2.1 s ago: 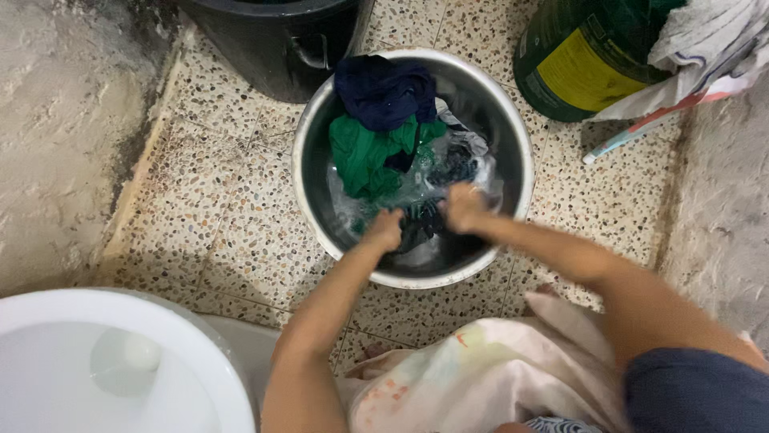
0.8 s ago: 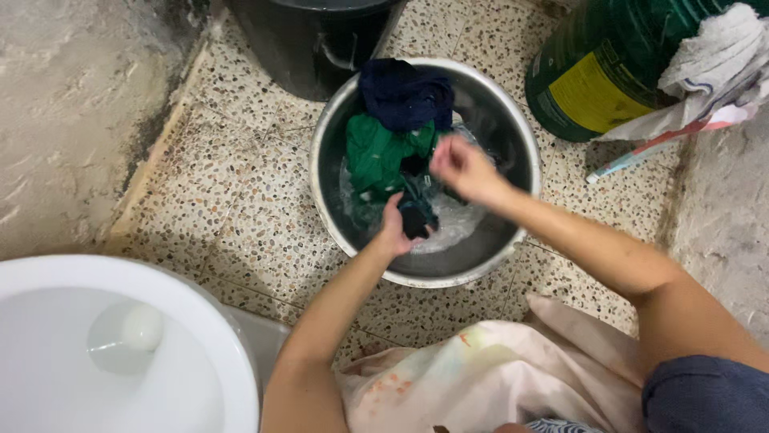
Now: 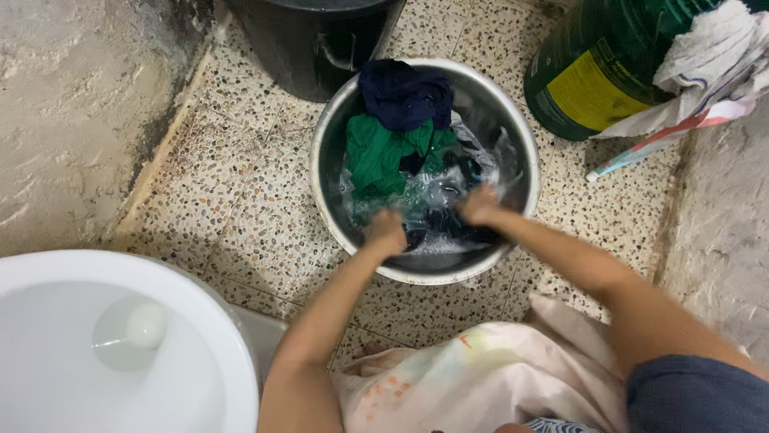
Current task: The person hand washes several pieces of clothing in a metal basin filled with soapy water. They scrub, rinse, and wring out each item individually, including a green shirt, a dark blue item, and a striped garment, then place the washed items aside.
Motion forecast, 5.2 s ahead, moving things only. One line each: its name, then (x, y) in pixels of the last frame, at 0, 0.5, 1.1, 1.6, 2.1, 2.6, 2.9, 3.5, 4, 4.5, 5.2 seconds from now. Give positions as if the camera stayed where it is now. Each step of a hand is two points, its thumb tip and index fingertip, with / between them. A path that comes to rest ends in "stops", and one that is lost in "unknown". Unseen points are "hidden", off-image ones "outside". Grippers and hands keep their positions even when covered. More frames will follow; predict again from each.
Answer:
black sock with teal stripes: (430, 224) (421, 209) (430, 178) (436, 201) (433, 233) (422, 218) (422, 227) (419, 203) (418, 193) (439, 241) (424, 230)
left hand: (397, 238)/(400, 217) (412, 228)/(401, 207) (414, 165)/(438, 164) (432, 199)/(435, 206) (401, 225)/(398, 212) (394, 243)/(387, 208) (399, 248)/(397, 215) (396, 179)/(421, 186) (402, 177)/(417, 181) (415, 225)/(406, 223) (425, 253)/(410, 220)
right hand: (452, 212)/(460, 190) (450, 216)/(453, 193) (421, 190)/(438, 152) (422, 168)/(427, 182) (467, 208)/(466, 203) (447, 205)/(457, 189) (434, 218)/(446, 201) (418, 196)/(434, 181) (410, 176)/(414, 188) (449, 209)/(448, 205) (434, 224)/(436, 195)

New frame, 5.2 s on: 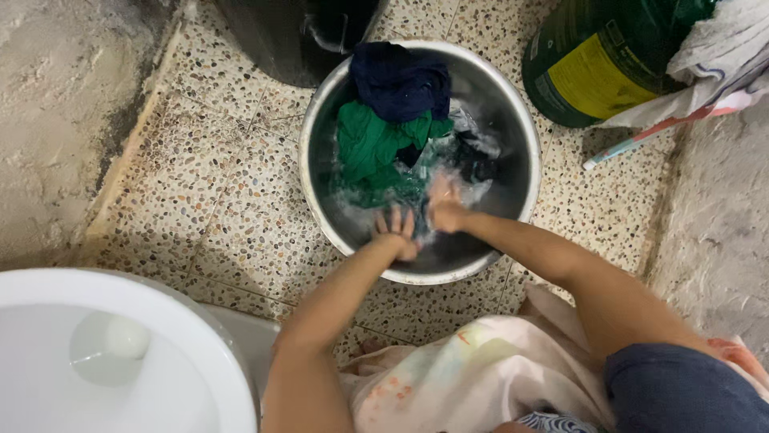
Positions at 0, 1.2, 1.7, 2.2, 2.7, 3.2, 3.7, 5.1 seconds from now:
black sock with teal stripes: (418, 219) (419, 149) (426, 173) (425, 173) (416, 228) (416, 225) (414, 218) (407, 153)
left hand: (420, 244)/(404, 209) (383, 145)/(415, 151) (403, 166)/(419, 178) (392, 146)/(394, 162) (401, 248)/(403, 207) (405, 245)/(403, 208) (390, 240)/(389, 224) (362, 145)/(380, 157)
right hand: (428, 213)/(430, 183) (444, 151)/(443, 115) (410, 155)/(414, 165) (466, 194)/(475, 181) (440, 215)/(432, 181) (425, 212)/(429, 193) (432, 210)/(438, 187) (437, 95)/(422, 114)

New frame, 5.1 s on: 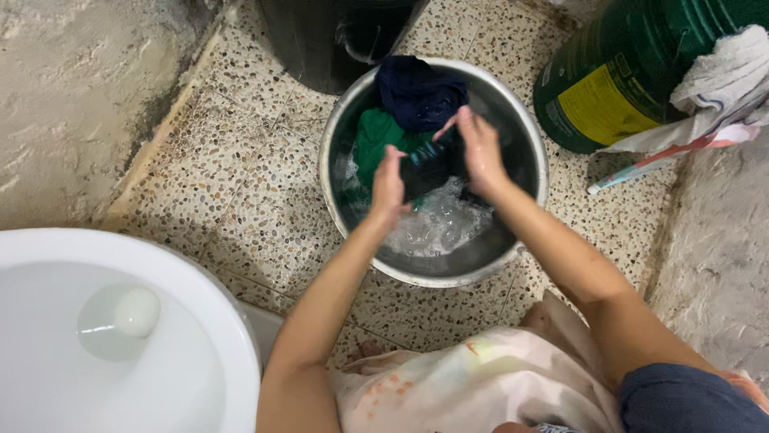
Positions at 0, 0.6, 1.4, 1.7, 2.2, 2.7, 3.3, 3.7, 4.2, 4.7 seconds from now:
black sock with teal stripes: (430, 165) (430, 221) (423, 233) (438, 215) (460, 176) (437, 202) (435, 221) (427, 235) (426, 232) (428, 221)
left hand: (388, 153)/(404, 167) (398, 206)/(389, 207) (417, 270)/(417, 239) (419, 227)/(415, 208) (412, 162)/(452, 162) (430, 181)/(443, 181) (405, 232)/(410, 201) (414, 252)/(413, 217) (421, 256)/(413, 221) (425, 212)/(426, 208)
right hand: (464, 113)/(448, 130) (464, 200)/(465, 197) (438, 253)/(438, 226) (455, 219)/(456, 193) (478, 166)/(476, 154) (437, 172)/(437, 185) (480, 250)/(477, 242) (442, 226)/(444, 203) (446, 228)/(446, 194) (436, 215)/(441, 202)

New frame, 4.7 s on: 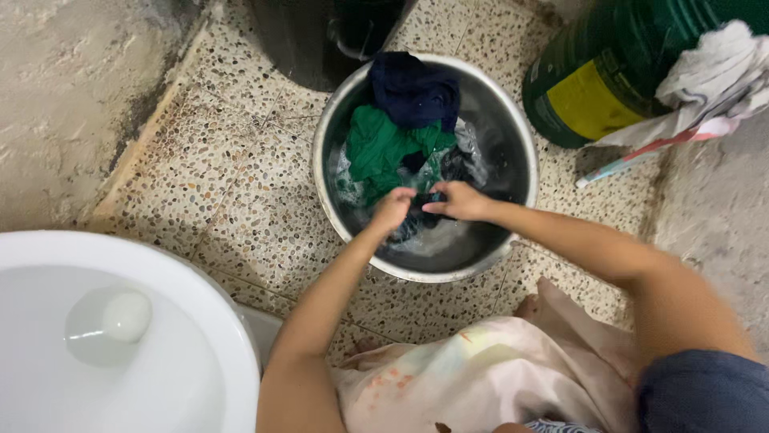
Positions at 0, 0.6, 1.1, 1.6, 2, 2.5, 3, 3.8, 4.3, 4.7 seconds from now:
black sock with teal stripes: (417, 213) (461, 188) (469, 206) (479, 184) (691, 103) (650, 93) (681, 92) stops
black sock with teal stripes: (458, 166) (458, 166) (458, 166) (458, 166) (458, 166) (458, 166) (465, 185) (461, 152) (424, 214) (417, 226)
left hand: (414, 204)/(414, 200) (447, 160)/(476, 162) (455, 186)/(472, 193) (441, 183)/(451, 186) (458, 220)/(464, 214) (440, 220)/(443, 218) (434, 215)/(438, 213) (408, 155)/(412, 152) (392, 183)/(386, 182) (402, 244)/(396, 226)
right hand: (424, 207)/(429, 193) (452, 238)/(461, 181) (446, 200)/(457, 206) (522, 188)/(520, 141) outside (684, 71)/(735, 23) (466, 202)/(482, 194) (505, 152)/(506, 141) (494, 188)/(492, 183) (433, 224)/(420, 199)

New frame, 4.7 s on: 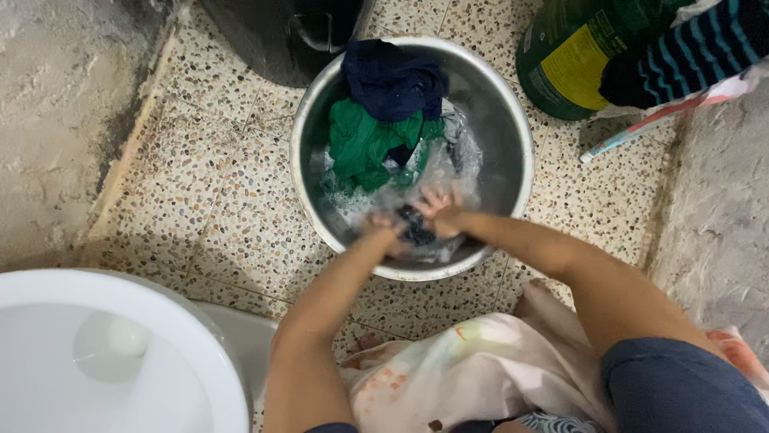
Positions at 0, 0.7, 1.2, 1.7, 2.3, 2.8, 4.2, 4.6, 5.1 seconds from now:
black sock with teal stripes: (413, 225) (410, 211) (405, 172) (409, 188) (398, 225) (407, 237) (425, 208) (406, 195) (421, 209)
left hand: (400, 244)/(392, 225) (406, 206)/(393, 187) (361, 143)/(393, 141) (390, 173)/(404, 174) (375, 172)/(384, 179) (392, 244)/(399, 220) (398, 189)/(411, 185) (391, 158)/(413, 163) (401, 181)/(415, 183)
right hand: (429, 221)/(415, 196) (424, 191)/(427, 178) (407, 170)/(411, 143) (381, 182)/(385, 185) (481, 185)/(472, 193) (428, 234)/(424, 215) (422, 199)/(426, 191) (383, 233)/(398, 178) (398, 188)/(404, 196)

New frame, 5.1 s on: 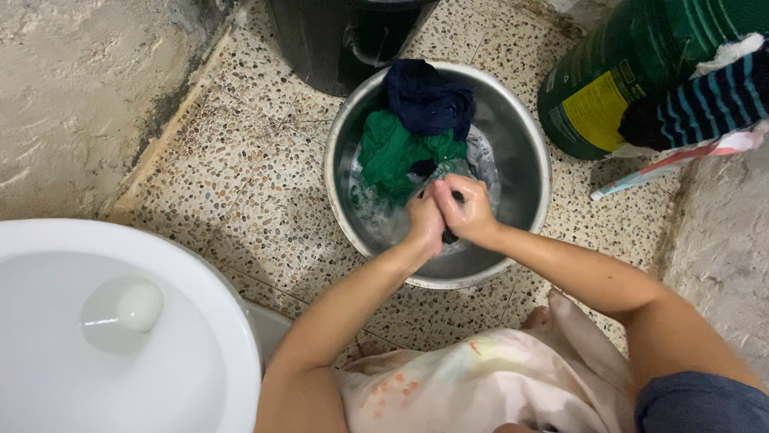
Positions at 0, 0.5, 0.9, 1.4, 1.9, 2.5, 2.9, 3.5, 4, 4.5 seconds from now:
black sock with teal stripes: (451, 210) (441, 210) (424, 223) (424, 224) (441, 193) (423, 229) (426, 229) (445, 204) (433, 195) (441, 183)
left hand: (431, 183)/(443, 187) (389, 204)/(382, 197) (429, 257)/(422, 220) (415, 258)/(397, 219) (390, 210)/(398, 200) (422, 255)/(410, 227) (409, 254)/(410, 233) (416, 186)/(431, 191) (419, 164)/(437, 159) (426, 172)/(442, 179)
right hand: (435, 186)/(439, 195) (485, 176)/(489, 172) (453, 224)/(454, 184) (436, 219)/(431, 191) (497, 179)/(504, 178) (448, 236)/(447, 224) (445, 223)/(446, 204) (456, 191)/(452, 187) (402, 208)/(414, 181) (418, 173)/(428, 188)

